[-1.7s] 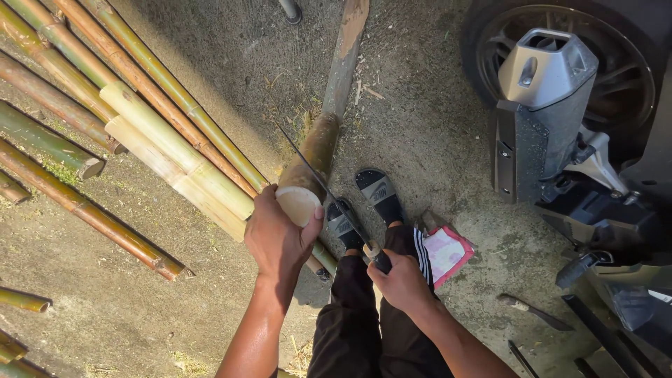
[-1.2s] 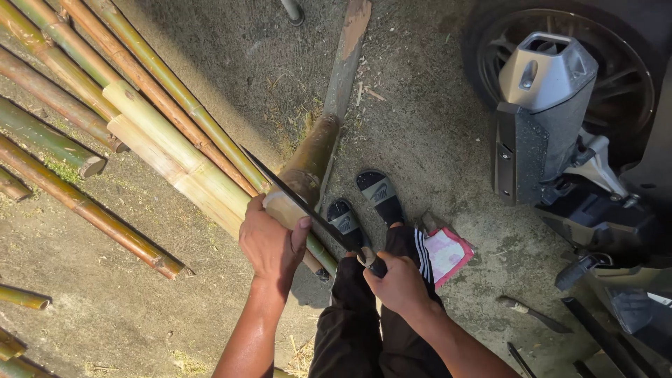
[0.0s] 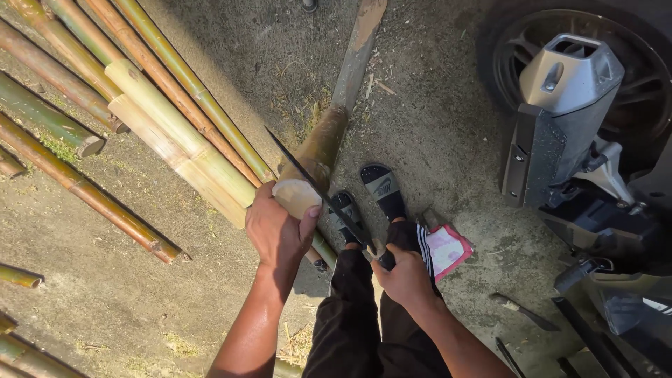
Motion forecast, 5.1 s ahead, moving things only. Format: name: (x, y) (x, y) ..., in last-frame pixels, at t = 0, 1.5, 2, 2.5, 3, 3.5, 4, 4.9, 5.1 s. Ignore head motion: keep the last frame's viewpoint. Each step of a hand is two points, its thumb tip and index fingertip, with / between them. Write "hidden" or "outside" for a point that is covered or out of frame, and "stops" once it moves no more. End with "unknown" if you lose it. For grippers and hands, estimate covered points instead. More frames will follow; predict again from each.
thick green-brown bamboo section: (312, 168) (296, 168) (294, 167) (293, 166) (294, 162) (291, 171) (292, 168) (292, 172) (289, 167)
long machete with black handle: (338, 211) (347, 200) (385, 190) (346, 189) (361, 192) (344, 194) (340, 187) (341, 194) (345, 200)
right hand: (372, 258)/(381, 261) (368, 259)/(374, 263) (377, 254)/(376, 250) (366, 248)/(370, 244) (369, 249)/(372, 242) (367, 245)/(375, 248) (365, 244)/(370, 244) (370, 250)/(374, 249) (370, 252)/(371, 240)

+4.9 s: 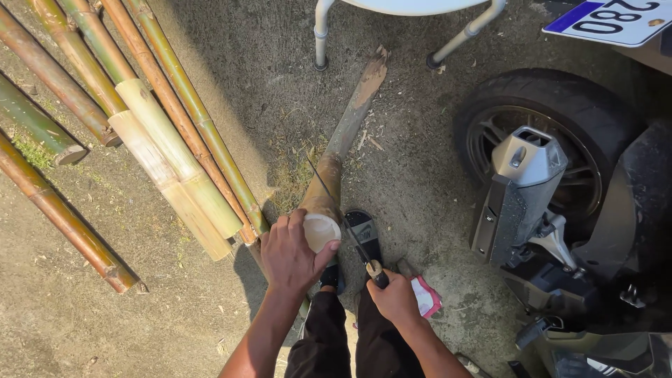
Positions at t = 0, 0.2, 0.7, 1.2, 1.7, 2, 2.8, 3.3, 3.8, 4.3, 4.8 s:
thick green-brown bamboo section: (321, 200) (319, 195) (319, 201) (321, 198) (322, 193) (320, 197) (321, 196) (322, 206) (322, 205) (322, 205) (325, 213)
long machete with black handle: (349, 227) (352, 233) (358, 233) (355, 237) (357, 234) (354, 236) (365, 234) (354, 234) (365, 232) (368, 222) (343, 233)
left hand: (340, 243)/(299, 211) (338, 239)/(299, 209) (336, 241)/(297, 211) (335, 230)/(301, 212) (334, 222)/(297, 207) (330, 222)/(295, 210) (333, 225)/(297, 208) (332, 224)/(296, 209) (335, 232)/(298, 216) (331, 230)/(297, 214) (347, 255)/(306, 224)
right hand: (372, 281)/(375, 281) (372, 284)/(373, 273) (378, 280)/(384, 282) (373, 292)/(377, 296) (369, 291)/(373, 281) (372, 292)/(374, 285) (373, 289)/(378, 290) (373, 284)/(380, 290) (370, 284)/(373, 288) (371, 278)/(378, 284) (369, 286)/(376, 291)

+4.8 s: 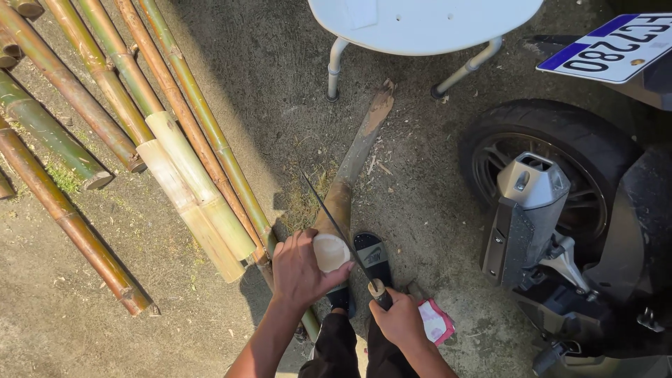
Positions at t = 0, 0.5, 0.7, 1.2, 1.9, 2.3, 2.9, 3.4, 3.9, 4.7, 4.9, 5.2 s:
thick green-brown bamboo section: (332, 223) (332, 214) (332, 216) (330, 208) (325, 208) (324, 207) (322, 206) (321, 215) (320, 214) (323, 211) (325, 203) (327, 214)
long machete with black handle: (349, 245) (348, 242) (344, 249) (354, 252) (348, 235) (357, 237) (353, 237) (352, 236) (342, 236) (342, 238) (338, 234) (337, 244)
left hand: (352, 263)/(313, 233) (347, 260)/(313, 228) (347, 259)/(316, 226) (346, 253)/(308, 221) (340, 251)/(301, 220) (340, 252)/(300, 221) (340, 259)/(302, 225) (339, 257)/(302, 223) (338, 258)/(300, 227) (335, 259)/(299, 222) stops
right hand: (373, 298)/(380, 303) (374, 295)/(382, 299) (370, 295)/(377, 297) (378, 301)/(382, 298) (369, 288)/(376, 292) (374, 290)/(378, 292) (372, 294)/(375, 291) (369, 286)/(376, 292) (366, 287)/(371, 287) (369, 295)/(373, 293) (367, 293)/(370, 289) (363, 295)/(369, 298)

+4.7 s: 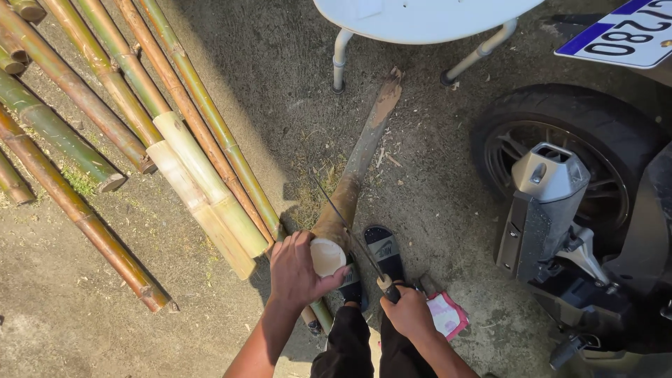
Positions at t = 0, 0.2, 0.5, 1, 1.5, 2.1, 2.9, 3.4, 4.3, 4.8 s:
thick green-brown bamboo section: (334, 222) (336, 213) (339, 224) (343, 220) (347, 210) (344, 214) (345, 212) (344, 212) (344, 215) (346, 220)
long machete with black handle: (356, 242) (351, 238) (351, 248) (345, 242) (341, 244) (346, 243) (345, 248) (341, 247) (336, 253) (347, 242)
left hand: (349, 271)/(310, 234) (350, 272)/(312, 236) (347, 273)/(313, 237) (346, 269)/(317, 239) (344, 262)/(315, 230) (336, 256)/(307, 225) (340, 249)/(302, 223) (337, 255)/(303, 228) (339, 262)/(305, 233) (337, 268)/(316, 236)
right hand: (385, 300)/(389, 297) (383, 298)/(386, 293) (379, 300)/(386, 303) (370, 295)/(383, 289) (372, 295)/(383, 301) (376, 292)/(390, 281) (380, 292)/(391, 283) (375, 297)/(385, 293) (379, 293)/(389, 284) (381, 295)/(390, 287)

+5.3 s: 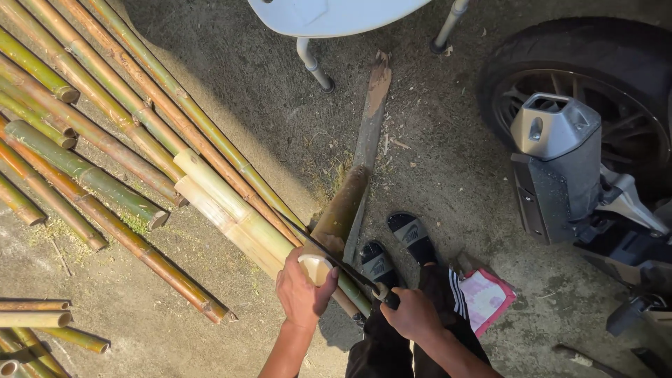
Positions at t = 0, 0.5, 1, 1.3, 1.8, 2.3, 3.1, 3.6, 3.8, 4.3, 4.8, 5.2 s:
long machete with black handle: (339, 262) (336, 259) (332, 263) (335, 247) (327, 256) (336, 254) (343, 256) (344, 253) (343, 259) (332, 263) (337, 257) (333, 256)
left hand: (340, 274)/(306, 249) (334, 264)/(298, 249) (327, 264)/(294, 252) (326, 261)/(293, 249) (330, 264)/(292, 252) (330, 264)/(293, 252) (331, 268)/(293, 254) (328, 266)/(291, 252) (327, 266)/(290, 253) (326, 266)/(289, 255) (330, 265)/(292, 250) (333, 269)/(296, 255)
right hand: (382, 303)/(396, 287) (381, 296)/(392, 288) (374, 294)/(386, 284) (372, 293)/(385, 277) (374, 289)/(386, 279) (383, 287)/(393, 276) (388, 293)/(400, 278) (387, 295)/(399, 280) (389, 298)/(400, 282) (388, 297)/(399, 285) (390, 292)/(402, 279) (385, 295)/(398, 279)

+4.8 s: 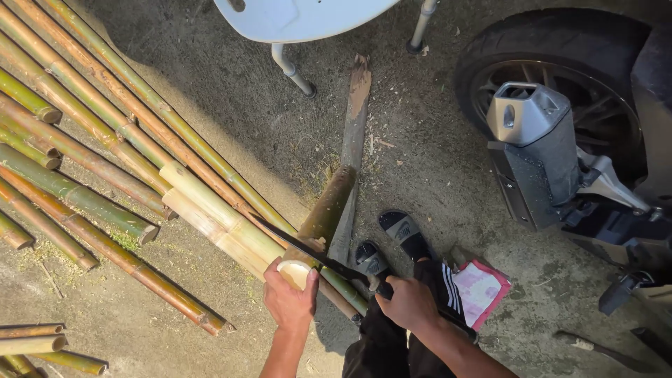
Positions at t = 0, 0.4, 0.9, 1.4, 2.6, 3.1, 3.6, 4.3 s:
left hand: (317, 270)/(279, 257) (321, 274)/(282, 262) (321, 270)/(282, 258) (319, 263)/(285, 261) (312, 256)/(279, 260) (314, 257)/(278, 257) (315, 259)/(278, 258) (321, 267)/(281, 260)
right hand: (380, 292)/(393, 278) (376, 296)/(388, 279) (385, 292)/(397, 280) (372, 293)/(383, 281) (377, 290)/(388, 280) (379, 287)/(391, 277) (378, 292)/(392, 276) (382, 295)/(395, 292)

